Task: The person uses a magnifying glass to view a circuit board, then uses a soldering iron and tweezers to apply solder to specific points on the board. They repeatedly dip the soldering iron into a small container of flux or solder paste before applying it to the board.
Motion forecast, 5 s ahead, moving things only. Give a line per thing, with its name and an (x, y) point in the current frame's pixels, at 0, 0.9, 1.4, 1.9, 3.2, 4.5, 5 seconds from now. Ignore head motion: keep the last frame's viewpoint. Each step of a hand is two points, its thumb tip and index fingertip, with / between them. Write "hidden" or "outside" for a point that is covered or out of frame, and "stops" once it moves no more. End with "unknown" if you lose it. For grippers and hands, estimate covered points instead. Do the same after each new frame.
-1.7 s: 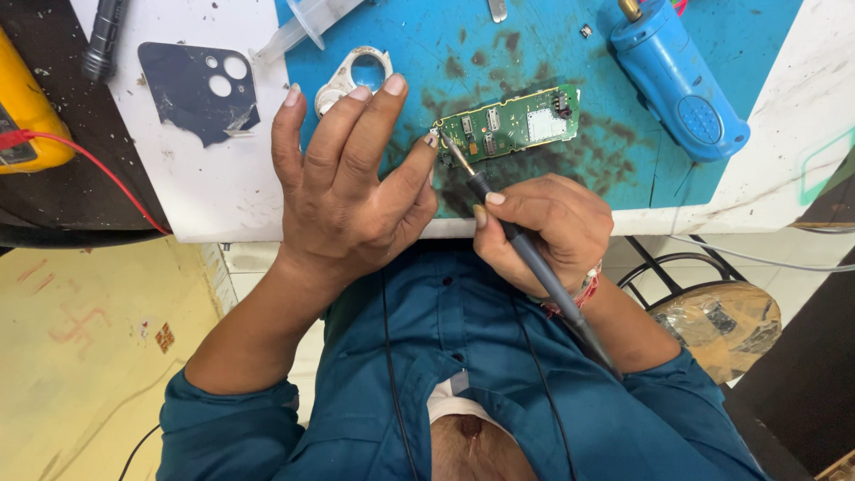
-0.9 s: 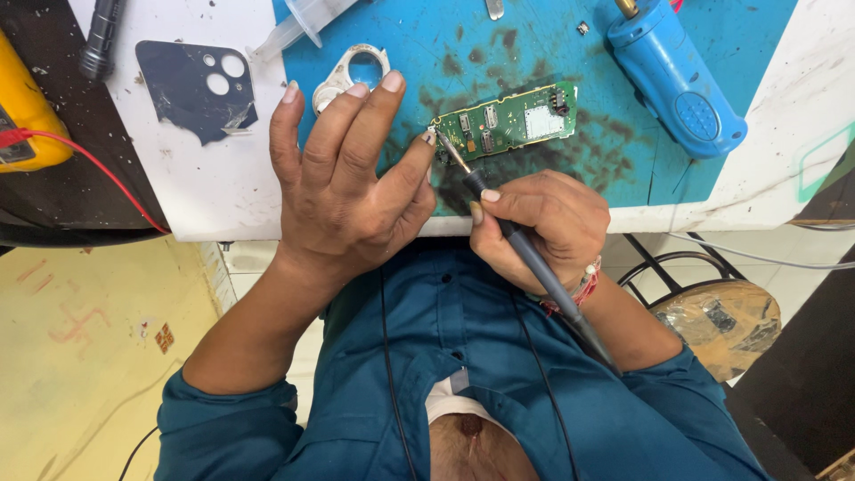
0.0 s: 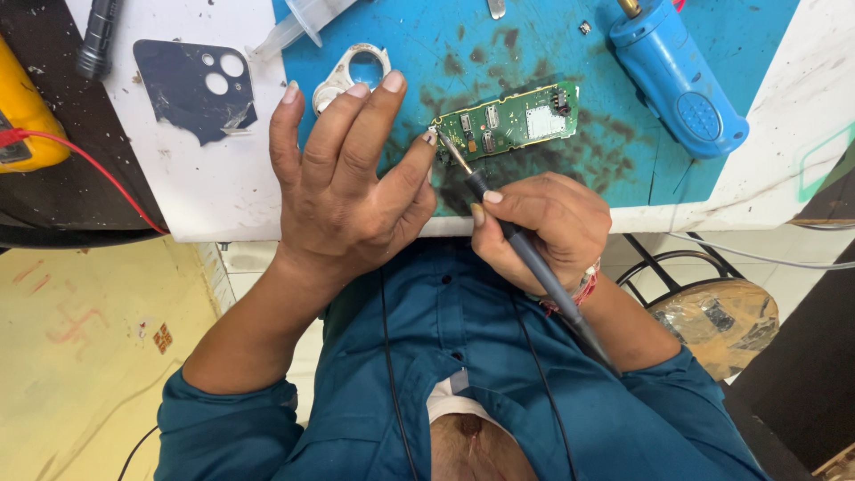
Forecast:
black soldering iron: (521, 244) (524, 244) (525, 244) (520, 243) (802, 166) (750, 101) (750, 101)
left hand: (419, 171)/(425, 140) (421, 170)/(423, 142) (418, 171)/(423, 141) (418, 168)/(423, 139) (420, 186)/(409, 154) (408, 197)/(387, 167) (404, 186)/(382, 150)
right hand: (478, 206)/(493, 197) (479, 204)/(496, 196) (480, 204)/(498, 197) (480, 206)/(493, 201) (787, 189)/(842, 163) unknown

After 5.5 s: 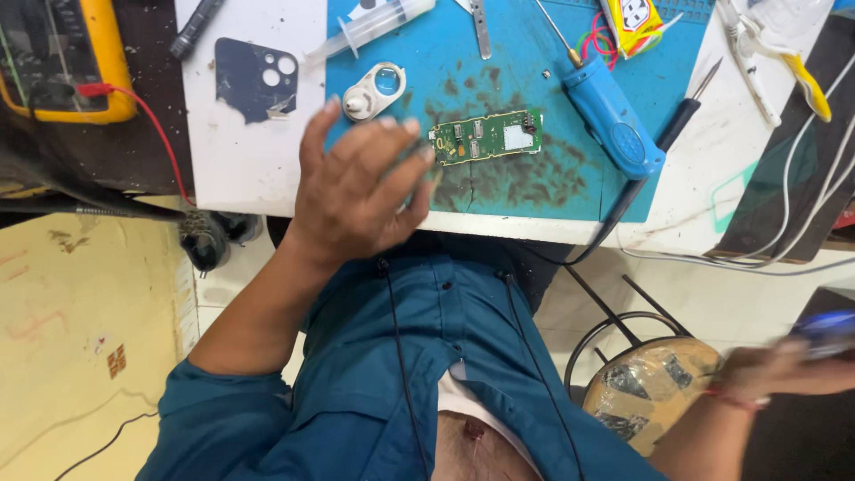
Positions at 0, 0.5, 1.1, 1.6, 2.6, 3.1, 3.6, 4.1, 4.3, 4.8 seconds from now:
small round blue flux tin: (826, 334) (412, 216) (385, 162) (386, 167) (418, 202) (427, 206) (430, 206) (435, 211) (436, 213) (432, 203)
curved metal tweezers: (481, 25) (481, 25) (530, 105) (576, 182) (500, 252) (502, 254) (500, 258) (486, 269) (481, 273) (477, 253)
left hand: (426, 178)/(426, 151) (428, 239)/(397, 169) (414, 185)/(360, 119) (420, 191)/(364, 123) (435, 229)/(398, 161) (443, 233)/(411, 161) (440, 230)/(418, 169) (431, 231)/(428, 180) (431, 229)/(435, 184) (426, 224)/(424, 175)
right hand: (784, 333)/outside (424, 269)/(458, 176) (490, 42)/(505, 42) (569, 162)/(573, 169) (465, 241)/(477, 226) (462, 242)/(478, 232) (459, 245)/(472, 233) (448, 252)/(453, 245) (445, 252)/(449, 240) (442, 243)/(448, 233)

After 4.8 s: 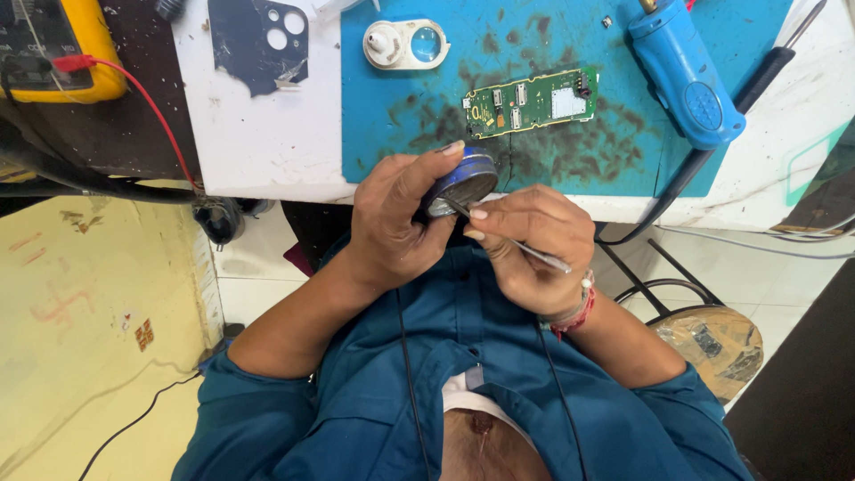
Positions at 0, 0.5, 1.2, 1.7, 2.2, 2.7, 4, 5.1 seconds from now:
curved metal tweezers: (510, 239) (532, 235) (528, 250) (536, 228) (527, 217) (530, 238) (513, 232) (516, 224)
left hand: (451, 204)/(451, 150) (456, 201)/(450, 148) (448, 206)/(471, 167) (446, 201)/(467, 167) (451, 200)/(452, 155) (447, 204)/(455, 161) (458, 196)/(427, 133) (463, 188)/(429, 126)
right hand: (470, 228)/(479, 217) (487, 225)/(498, 217) (484, 235)/(487, 228) (483, 223)/(492, 215) (477, 219)/(486, 207) (477, 225)/(485, 221) (463, 219)/(477, 210) (464, 211)/(477, 201)

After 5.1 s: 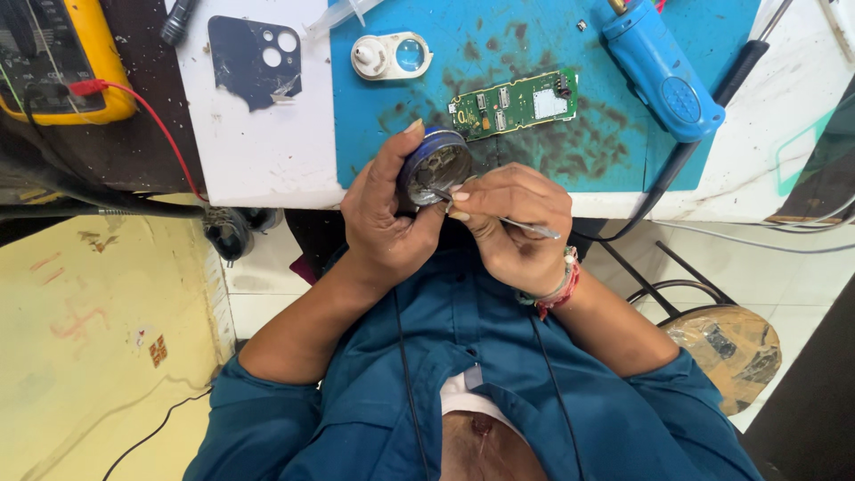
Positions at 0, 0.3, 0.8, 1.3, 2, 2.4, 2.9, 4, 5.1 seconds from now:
black soldering iron: (727, 87) (727, 87) (727, 87) (727, 87) (727, 87) (727, 87) (816, 197) (581, 118) (513, 185)
small round blue flux tin: (436, 167) (437, 166) outside outside outside outside hidden hidden hidden
curved metal tweezers: (500, 218) (510, 210) (582, 226) (551, 220) (413, 132) (428, 50) (436, 65) (396, 134) (407, 146)
green circuit board: (514, 106) (514, 106) (514, 106) (514, 106) (514, 106) (514, 106) (514, 106) (503, 117) (498, 110)
left hand: (451, 188)/(413, 129) (453, 193)/(414, 119) outside (505, 231)/(530, 215) (438, 125)/(429, 109) (443, 86)/(435, 69) (448, 94)/(435, 90) (438, 112)/(421, 114) (444, 112)/(421, 114)
right hand: (450, 208)/(461, 197) (473, 206)/(478, 198) (546, 228)/(562, 200) (519, 207)/(555, 187) (650, 172)/(693, 160) (679, 161)/(737, 145) (792, 216)/(814, 188) (558, 167)/(588, 127) (502, 177)/(521, 174)

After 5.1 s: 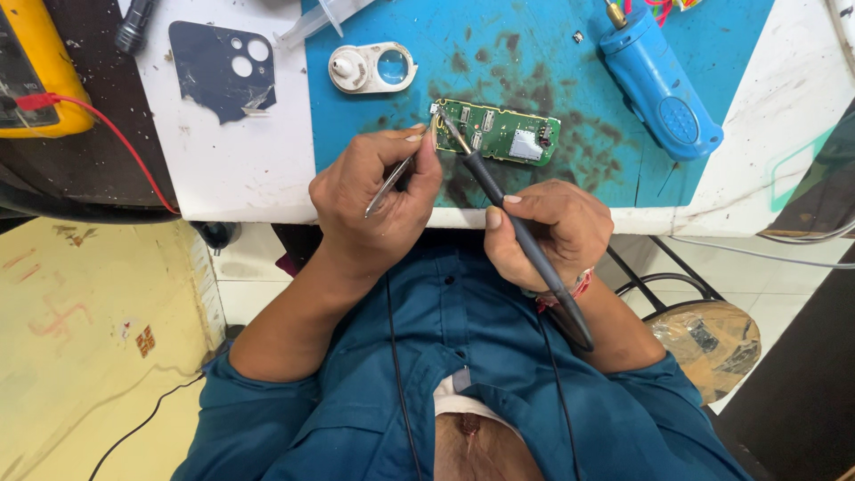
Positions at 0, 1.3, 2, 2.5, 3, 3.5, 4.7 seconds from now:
black soldering iron: (508, 211) (536, 199) (506, 221) (501, 223) stops
curved metal tweezers: (394, 176) (343, 160) (372, 167) (371, 159) (385, 173) stops
left hand: (434, 138)/(409, 143) (380, 136)/(355, 122) (417, 144)/(406, 133) (412, 135)/(398, 104) (421, 138)/(414, 121) (424, 141)/(414, 125) (422, 144)/(412, 133)
right hand: (496, 204)/(516, 203) (519, 197)/(524, 170) (492, 207)/(513, 195) (486, 207)/(509, 199) stops

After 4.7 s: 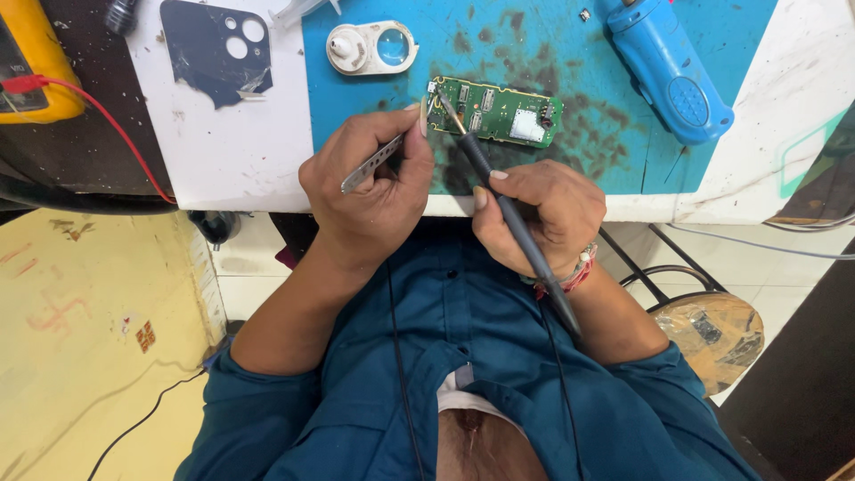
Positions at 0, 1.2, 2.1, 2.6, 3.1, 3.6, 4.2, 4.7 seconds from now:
black soldering iron: (500, 199) (501, 200) (500, 204) (502, 203) (518, 199) (600, 172) (636, 170) (598, 242)
curved metal tweezers: (383, 154) (384, 154) (385, 154) (385, 154) (382, 153) outside outside outside
left hand: (420, 125)/(410, 113) (421, 124)/(410, 115) (422, 124)/(411, 112) (422, 123)/(411, 114) (423, 125)/(412, 113) outside (462, 152)/(443, 107) (484, 154)/(465, 102)
right hand: (483, 189)/(506, 178) (483, 188)/(507, 181) (484, 190)/(505, 183) (483, 191)/(506, 180) (501, 188)/(522, 175) (594, 195)/(621, 160) (666, 193)/(653, 165) (585, 229)/(586, 227)

